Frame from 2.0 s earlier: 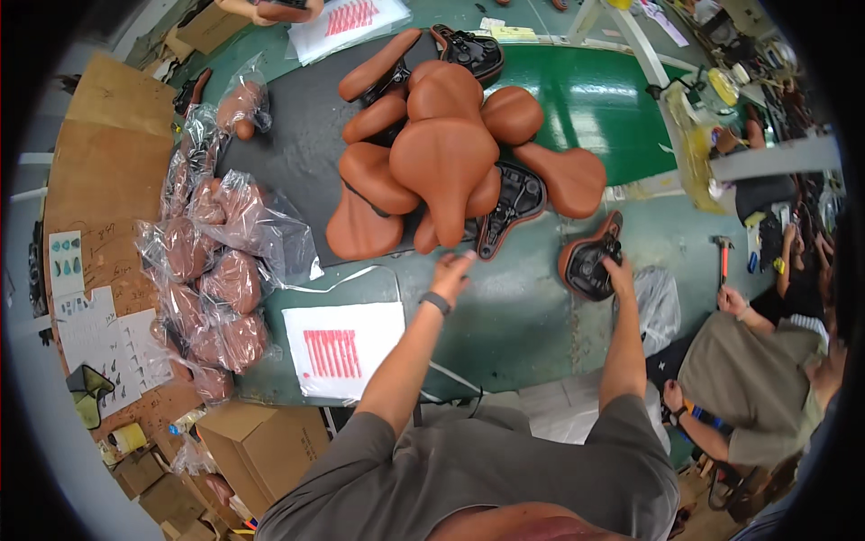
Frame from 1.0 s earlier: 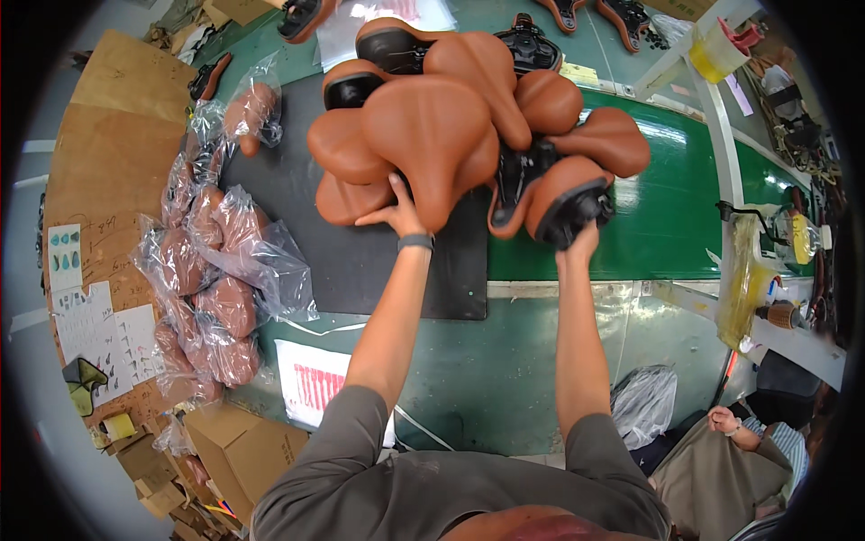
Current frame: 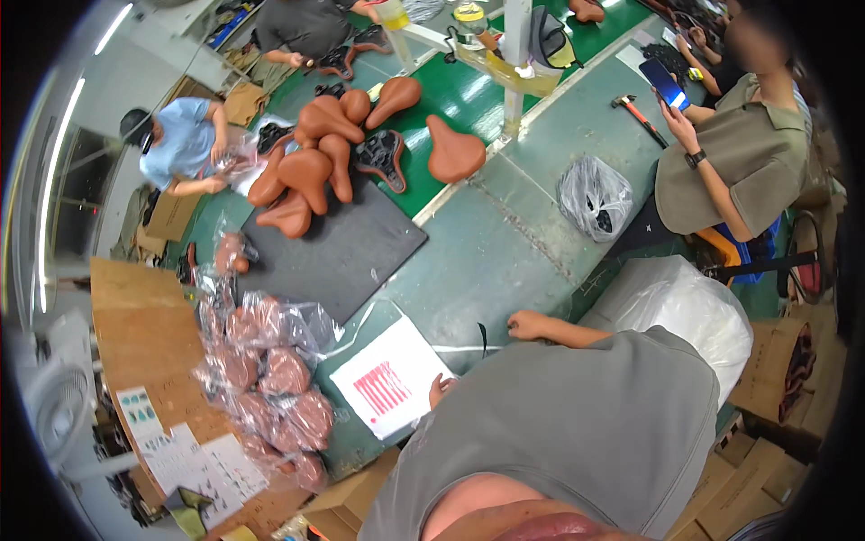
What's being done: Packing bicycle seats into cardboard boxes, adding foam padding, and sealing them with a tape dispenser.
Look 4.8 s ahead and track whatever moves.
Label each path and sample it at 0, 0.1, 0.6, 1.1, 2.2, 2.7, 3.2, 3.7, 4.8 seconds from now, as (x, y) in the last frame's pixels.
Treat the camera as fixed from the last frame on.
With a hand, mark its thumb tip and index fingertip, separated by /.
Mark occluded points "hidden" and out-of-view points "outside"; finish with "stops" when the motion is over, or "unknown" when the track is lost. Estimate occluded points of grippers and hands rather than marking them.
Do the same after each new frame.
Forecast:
plastic-wrapped bicycle seat: (308, 417) (308, 417) (308, 417) (308, 420) (298, 484) (409, 539) outside (425, 529) (424, 532)
plastic-wrapped bicycle seat: (284, 371) (284, 371) (284, 371) (284, 371) (271, 398) (313, 484) (393, 514) (391, 525) (391, 523)
left hand: (452, 378)/(437, 371) (454, 387)/(438, 373) (427, 464)/(409, 452) (394, 515)/(379, 511) (328, 500)/(319, 480) outside/(411, 540) outside (415, 528)/(428, 531) (440, 536)/(443, 535)
right hand: (508, 333)/(507, 324) (520, 329)/(519, 318) (439, 400)/(430, 379) (319, 419)/(317, 403) (275, 419)/(259, 415) (283, 494)/(282, 487) (397, 514)/(395, 498) (406, 522)/(382, 509) (327, 498)/(320, 488)

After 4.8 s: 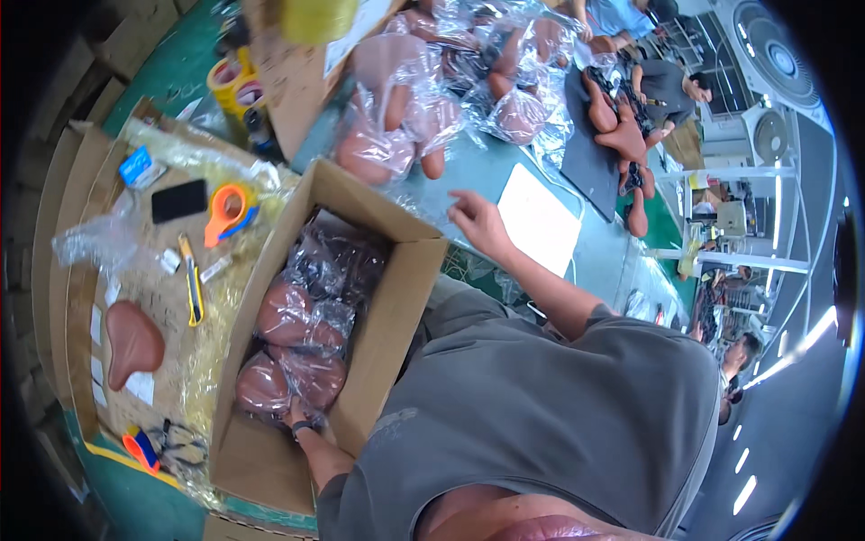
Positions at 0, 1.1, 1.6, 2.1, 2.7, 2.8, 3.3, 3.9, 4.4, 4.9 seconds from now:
plastic-wrapped bicycle seat: (518, 114) (477, 165) (404, 259) (337, 294) (350, 290) (343, 287) (371, 300) (352, 287) (357, 277) (357, 277)
plastic-wrapped bicycle seat: hidden (514, 111) (501, 177) (342, 247) (341, 235) (340, 228) (346, 232) (336, 234) (346, 214) (326, 251)
left hand: (292, 389)/(283, 389) (462, 209)/(441, 173) (419, 320)/(387, 289) (336, 301)/(322, 290) (332, 276)/(334, 291) (320, 270)/(322, 290) (353, 277)/(345, 291) (330, 269)/(314, 287) (290, 370)/(291, 401) (305, 381)/(288, 394)
right hand: (451, 212)/(451, 195) (500, 109)/(510, 91) (484, 120)/(483, 112) (383, 226)/(383, 230) (376, 258)/(373, 240) (374, 246)/(373, 226) (377, 261)/(368, 248) (364, 267)/(353, 241) (361, 239)/(367, 221) (412, 305)/(396, 282)

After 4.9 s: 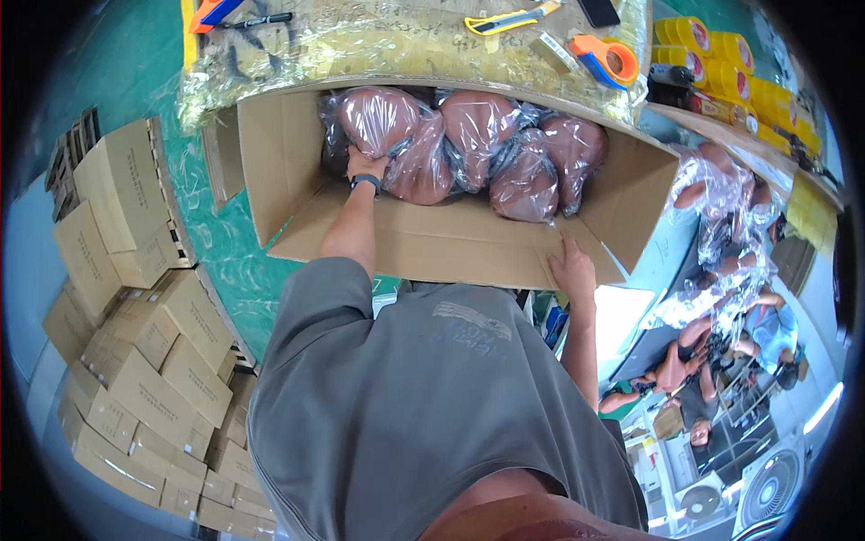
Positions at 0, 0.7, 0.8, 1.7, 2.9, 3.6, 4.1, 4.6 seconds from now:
plastic-wrapped bicycle seat: (667, 178) (667, 178) (667, 178) (667, 178) (667, 178) (679, 195) (658, 257) (510, 245)
plastic-wrapped bicycle seat: (712, 173) (712, 173) (712, 173) (712, 173) (712, 173) (712, 173) (712, 173) (697, 184)
white foam sheet: hidden hidden hidden (376, 415) (453, 149) (486, 154) stops
left hand: (388, 159)/(359, 146) (432, 155)/(427, 117) (515, 211)/(525, 177) (448, 374)/(459, 376) (294, 162)/(284, 144) (669, 212)/(658, 225) (648, 270)/(650, 272) (462, 269)/(481, 234)
right hand: (554, 255)/(568, 231) (480, 382)/(488, 380) (437, 395)/(439, 398) (362, 399)/(366, 404) (560, 200)/(566, 181) (686, 198)/(692, 195) (667, 196)/(692, 177) (687, 205)/(694, 186)

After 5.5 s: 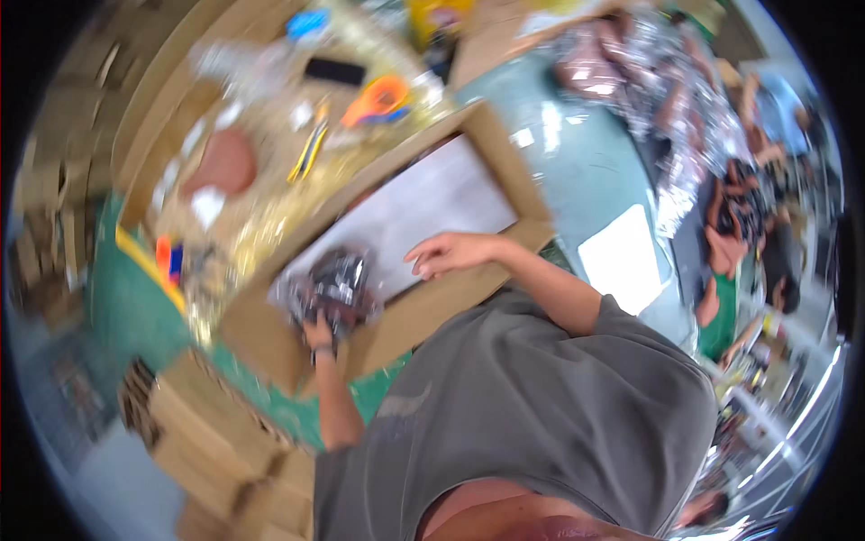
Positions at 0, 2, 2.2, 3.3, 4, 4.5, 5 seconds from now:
plastic-wrapped bicycle seat: (588, 68) (493, 244) (472, 233) (427, 213) stops
plastic-wrapped bicycle seat: hidden (654, 119) (663, 162) (419, 275) (420, 268) (356, 266) (356, 266)
plastic-wrapped bicycle seat: hidden (650, 102) (650, 102) (646, 98) (542, 204) (482, 193) (490, 199)
long cardboard box: (389, 250) (389, 250) (389, 250) (389, 250) (389, 250) (389, 250) (407, 260)
left hand: (323, 306)/(310, 309) (498, 319)/(502, 308) (463, 298)/(467, 284) (424, 299)/(391, 284) (458, 293)/(437, 274) (315, 330)/(288, 329) (283, 293)/(272, 303)
right hand: (428, 265)/(411, 253) (633, 134)/(636, 132) (641, 175)/(642, 175) (614, 109)/(626, 106) (569, 187)/(554, 164) (496, 178)/(494, 160) (528, 135)/(532, 121)

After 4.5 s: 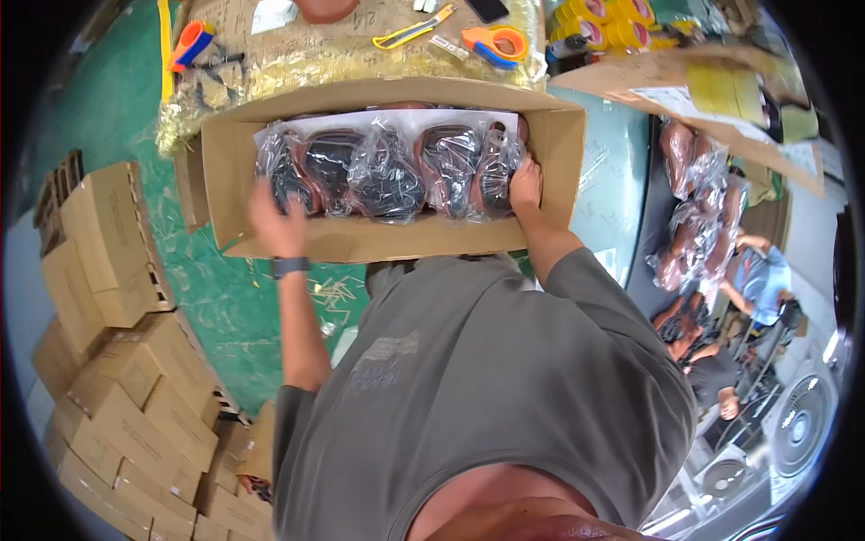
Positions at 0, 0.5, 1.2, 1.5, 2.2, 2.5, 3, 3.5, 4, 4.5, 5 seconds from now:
long cardboard box: (392, 169) (407, 185) (393, 156) (390, 164) (390, 152) (399, 153) (390, 181) (386, 207) (374, 178) (371, 165) (334, 196)
orange and blue tape dispenser: (496, 46) (496, 46) (496, 46) (496, 46) (496, 46) (496, 46) (495, 41) (396, 121) (391, 234) (385, 258) (374, 233)
left hand: (291, 194)/(265, 178) (264, 151)/(245, 157) (307, 186)/(264, 155) (380, 188)/(352, 158) (368, 159)/(364, 110) (375, 164)/(377, 98) (374, 191)/(371, 122) (379, 228)/(381, 169) (373, 176)/(366, 118) (373, 164)/(360, 124) (363, 208)/(359, 182)
right hand: (520, 165)/(528, 150) (575, 148)/(582, 142) (476, 167)/(498, 123) (473, 140)/(485, 110) (422, 170)/(435, 133) (427, 164)/(437, 135) (510, 60)/(506, 41) (384, 97)/(403, 96) (387, 223)/(400, 213) (379, 240)/(390, 239) (378, 259)/(379, 228)

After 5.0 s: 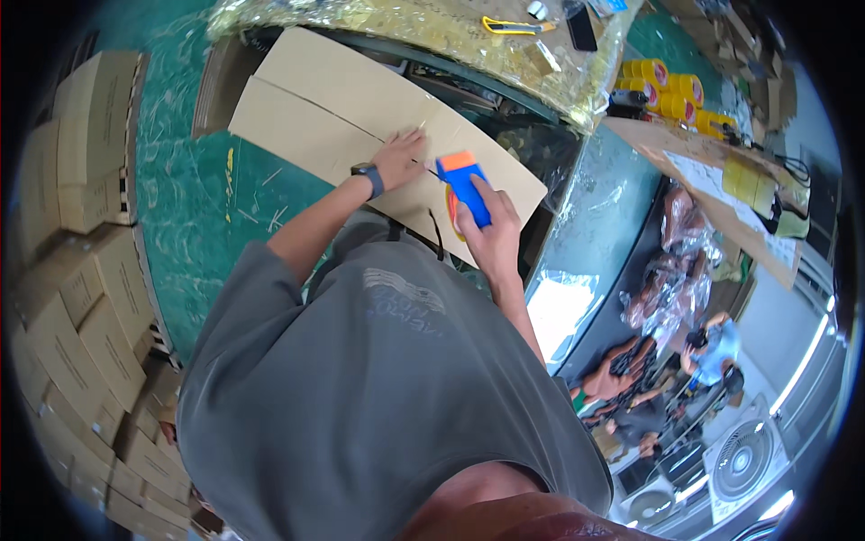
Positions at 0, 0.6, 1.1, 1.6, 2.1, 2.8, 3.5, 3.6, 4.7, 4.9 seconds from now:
long cardboard box: (385, 142) (362, 127) (396, 138) (384, 154) (400, 151) (452, 171) (389, 148) (387, 148) (384, 143) (398, 140)
orange and blue tape dispenser: (462, 191) (315, 122) (296, 87) (502, 227) (529, 243) (489, 212) (463, 161) (466, 137) (485, 25) (485, 25)
small white label: hidden hidden hidden hidden hidden hidden outside outside outside (381, 92)
left hand: (423, 164)/(426, 138) (225, 71)/(234, 59) (275, 67)/(272, 72) (497, 170)/(503, 144) (513, 198)/(521, 171) (511, 197)/(518, 167) (388, 107)/(373, 79) (371, 97)/(353, 70) (300, 63)/(268, 53) (382, 103)/(383, 90)
right hand: (456, 216)/(467, 188) (328, 143)/(317, 115) (291, 108)/(298, 90) (499, 244)/(499, 222) (526, 260)/(531, 245) (505, 209)/(498, 208) (493, 155)/(485, 147) (482, 129)/(482, 120) outside/(391, 3) (402, 113)/(406, 108)

